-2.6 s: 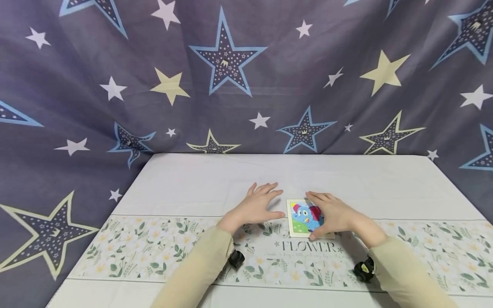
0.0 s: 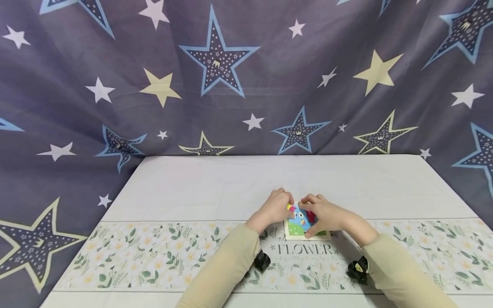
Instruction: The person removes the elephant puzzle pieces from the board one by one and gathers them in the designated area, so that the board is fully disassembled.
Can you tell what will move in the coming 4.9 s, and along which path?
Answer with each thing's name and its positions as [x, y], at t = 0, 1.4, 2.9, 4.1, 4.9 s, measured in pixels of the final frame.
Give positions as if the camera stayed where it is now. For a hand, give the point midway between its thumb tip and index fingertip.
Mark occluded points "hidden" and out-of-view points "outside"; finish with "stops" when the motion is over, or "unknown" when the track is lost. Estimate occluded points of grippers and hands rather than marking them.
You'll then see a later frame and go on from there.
pink and yellow elephant ear puzzle piece: [291, 208] [290, 205] [255, 207] [228, 210] [228, 210]
left hand: [289, 209] [287, 204] [251, 199] [224, 203] [224, 203]

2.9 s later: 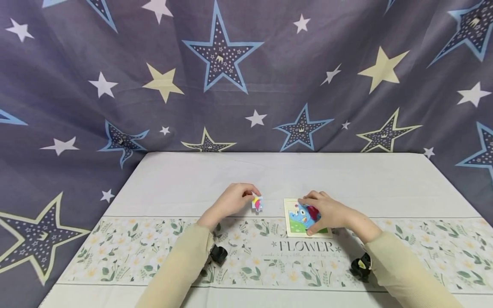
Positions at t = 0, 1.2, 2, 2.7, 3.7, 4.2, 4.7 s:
pink and yellow elephant ear puzzle piece: [257, 204] [230, 207] [230, 207] hidden [230, 208] stops
left hand: [254, 196] [226, 199] [226, 200] [237, 198] [277, 209] [292, 214] [291, 215]

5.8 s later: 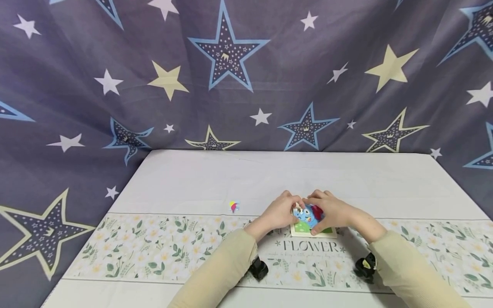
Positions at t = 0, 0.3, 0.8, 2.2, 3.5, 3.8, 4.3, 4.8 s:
blue elephant trunk puzzle piece: [298, 212] [299, 212] [300, 211] [245, 216] [234, 222] stops
left hand: [297, 215] [296, 211] [294, 206] [241, 208] [230, 216] stops

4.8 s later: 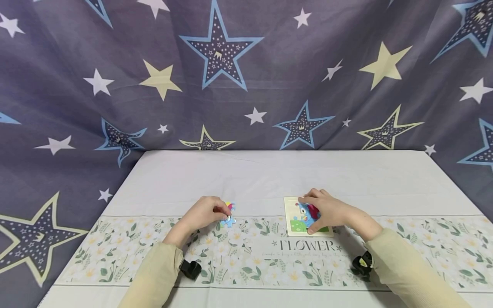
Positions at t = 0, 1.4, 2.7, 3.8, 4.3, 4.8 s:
left hand: [224, 215] [262, 211] [292, 220] [293, 222] [291, 220] [291, 217]

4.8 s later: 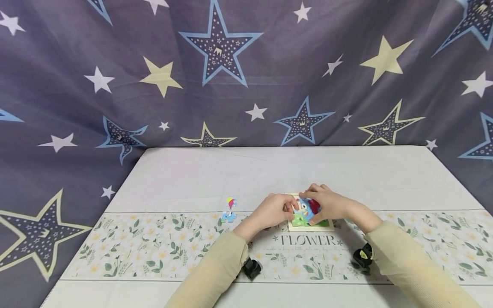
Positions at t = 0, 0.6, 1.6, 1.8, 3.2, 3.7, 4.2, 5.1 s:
green grass puzzle piece: [298, 219] [292, 219] [260, 222] [249, 223] [226, 235] stops
left hand: [291, 213] [285, 212] [253, 214] [243, 215] [223, 227] [222, 228] [242, 218] [275, 203]

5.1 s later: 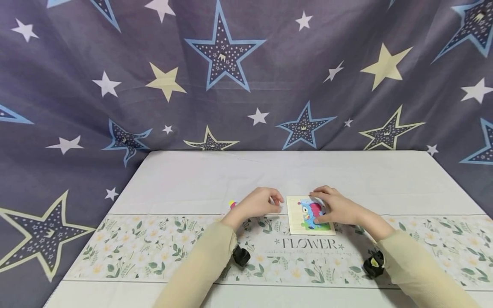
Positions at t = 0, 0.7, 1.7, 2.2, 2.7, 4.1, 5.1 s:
blue elephant head puzzle piece: [307, 203] [307, 203] [307, 203] [307, 203] [307, 202] [308, 200] [289, 199]
left hand: [277, 206] [294, 203] [296, 206] [296, 204] [296, 203] [299, 199] [280, 197]

